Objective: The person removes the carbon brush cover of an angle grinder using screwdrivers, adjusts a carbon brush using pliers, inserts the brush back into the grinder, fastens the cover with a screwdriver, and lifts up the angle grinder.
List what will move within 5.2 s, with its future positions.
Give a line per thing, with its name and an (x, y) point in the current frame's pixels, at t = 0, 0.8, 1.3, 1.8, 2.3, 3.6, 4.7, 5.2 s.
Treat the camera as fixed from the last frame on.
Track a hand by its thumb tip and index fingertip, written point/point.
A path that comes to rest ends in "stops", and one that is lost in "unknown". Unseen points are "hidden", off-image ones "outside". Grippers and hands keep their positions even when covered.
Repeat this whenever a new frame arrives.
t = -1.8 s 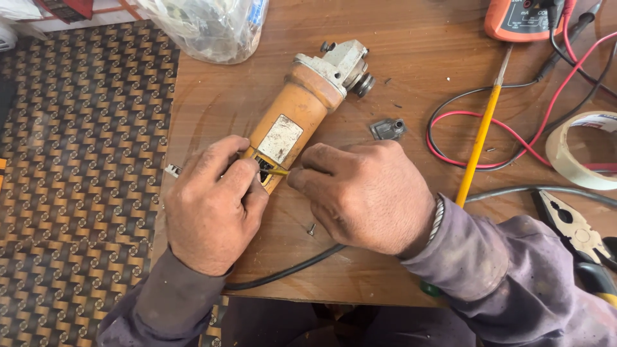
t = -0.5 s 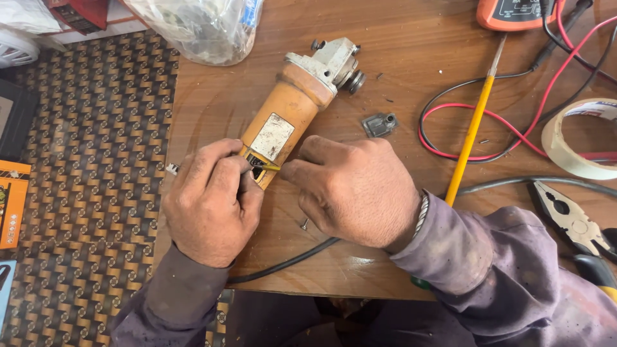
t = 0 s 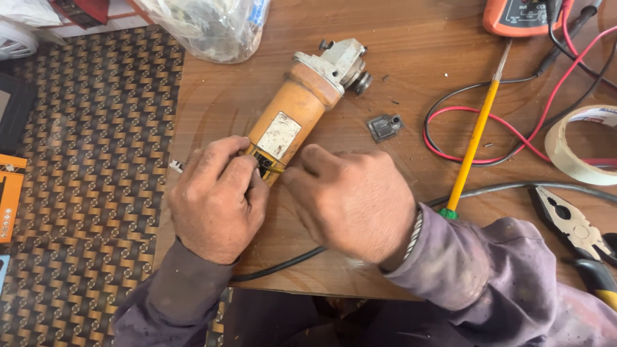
orange angle grinder: (285, 129) (283, 127) (284, 130) (283, 131) (282, 135) (289, 142) (286, 145) (286, 146)
small yellow screwdriver: (280, 171) (277, 171) (277, 178) (277, 183) (300, 166) (300, 231) (254, 257) (269, 248)
left hand: (253, 173)/(250, 163) (255, 174)/(250, 163) (259, 175)/(252, 164) (264, 178)/(253, 166) (253, 178)/(245, 168) (259, 155)/(266, 154) (270, 161)/(264, 154) (266, 163)/(266, 151)
right hand: (300, 200)/(297, 184) (298, 203)/(295, 188) (297, 210)/(292, 192) (302, 220)/(305, 207) (322, 186)/(301, 158) (291, 237)/(305, 223) (256, 266)/(237, 246) (238, 257)/(248, 227)

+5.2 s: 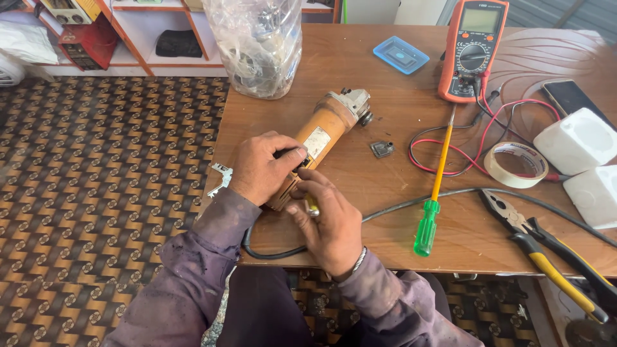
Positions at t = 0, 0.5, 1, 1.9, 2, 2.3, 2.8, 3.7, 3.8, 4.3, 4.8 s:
small yellow screwdriver: (310, 200) (289, 205) (290, 201) (286, 198) stops
right hand: (284, 210)/(299, 183) (275, 234)/(285, 191) (273, 235)/(283, 192) (266, 236)/(276, 193) (263, 233)/(274, 191) (263, 235)/(274, 195) (261, 235)/(272, 194) (262, 235)/(273, 195) (262, 234)/(274, 194) (262, 233)/(274, 198) (263, 233)/(272, 192)

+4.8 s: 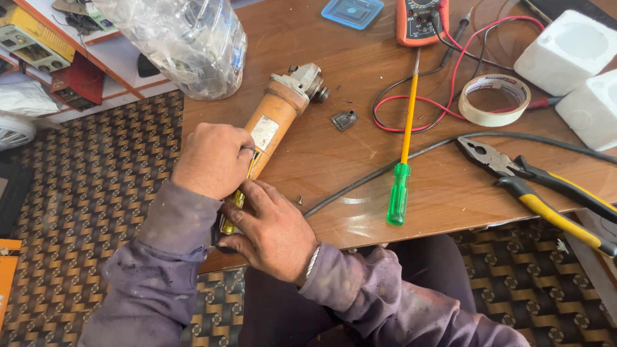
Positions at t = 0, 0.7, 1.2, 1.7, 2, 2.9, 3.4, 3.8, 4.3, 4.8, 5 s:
orange angle grinder: (266, 133) (264, 136) (259, 135) (252, 132) (245, 132) (250, 134) stops
small yellow screwdriver: (237, 201) (240, 207) (240, 206) (266, 197) (302, 129) (224, 199) (225, 196) (241, 175) (227, 189) (226, 198) (229, 198)
left hand: (250, 148)/(252, 144) (247, 153)/(247, 146) (237, 145)/(239, 138) (230, 145)/(230, 142) (226, 145)/(227, 141) (233, 150)/(235, 142) stops
right hand: (222, 247)/(223, 204) (234, 250)/(225, 214) (229, 250)/(226, 213) (290, 205)/(276, 179) (294, 143)/(296, 116) (235, 222)/(215, 192) (238, 217)/(215, 192) (231, 185)/(229, 167) (229, 197)/(216, 173) (236, 213)/(220, 190) (240, 218)/(225, 193)

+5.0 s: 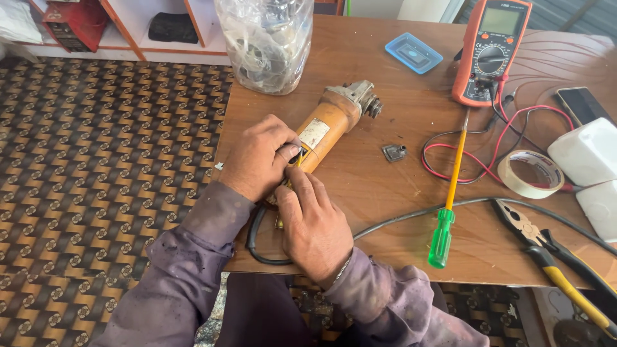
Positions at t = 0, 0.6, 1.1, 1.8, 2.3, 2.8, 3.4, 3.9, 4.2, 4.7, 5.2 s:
small yellow screwdriver: (284, 193) (286, 193) (289, 194) (295, 194) (300, 197) (299, 195) (304, 195) (318, 192) (331, 179) (333, 173) (334, 171)
left hand: (296, 147)/(296, 141) (299, 142)/(295, 139) (291, 146)/(300, 144) (290, 155)/(298, 145) (292, 155)/(297, 148) (291, 157)/(296, 148) (289, 156)/(296, 146) (293, 164)/(294, 146) (292, 161)/(297, 145) (289, 159)/(288, 146) (288, 158)/(291, 150)
right hand: (287, 215)/(284, 187) (286, 217)/(284, 187) (289, 217)/(286, 187) (291, 211)/(292, 186) (290, 202)/(296, 186) (288, 201)/(293, 184) (294, 202)/(300, 184) (306, 193)/(316, 183) (323, 184)/(335, 174) (327, 178)/(337, 169) (332, 175)/(341, 165)

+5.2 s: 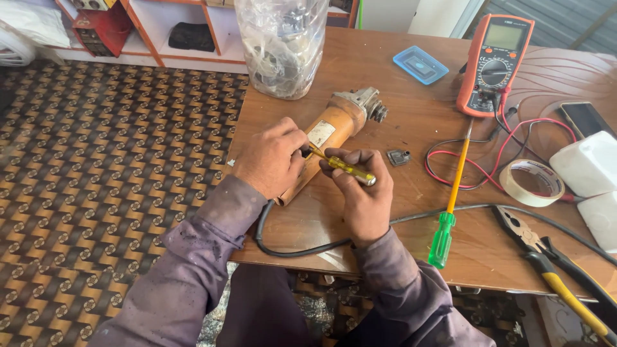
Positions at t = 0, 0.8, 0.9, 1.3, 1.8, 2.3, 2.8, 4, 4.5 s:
left hand: (299, 153)/(303, 146) (298, 149)/(299, 143) (296, 149)/(298, 143) (298, 152)/(301, 148) (300, 145)/(289, 141) (305, 146)/(288, 139) (289, 139)/(296, 140) (294, 139)/(303, 141) (294, 140)/(303, 141)
right hand: (341, 171)/(350, 161) (346, 170)/(356, 161) (346, 170)/(356, 161) (348, 171)/(358, 161) (348, 170)/(357, 161) (347, 170)/(358, 162) (342, 161)/(345, 152) (340, 158)/(336, 155) (337, 161)/(336, 157)

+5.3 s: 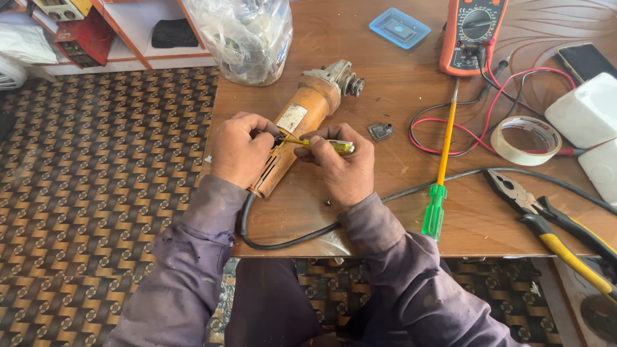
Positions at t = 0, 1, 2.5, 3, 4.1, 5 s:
small yellow screwdriver: (319, 145) (331, 144) (323, 149) (326, 148) (325, 152) (330, 153)
left hand: (268, 135)/(272, 132) (268, 138)/(271, 132) (268, 136)/(266, 135) (274, 140)/(267, 130) (274, 139)/(272, 128) (286, 146)/(282, 133)
right hand: (315, 138)/(312, 140) (328, 140)/(325, 136) (323, 146)/(321, 140) (328, 146)/(325, 141) stops

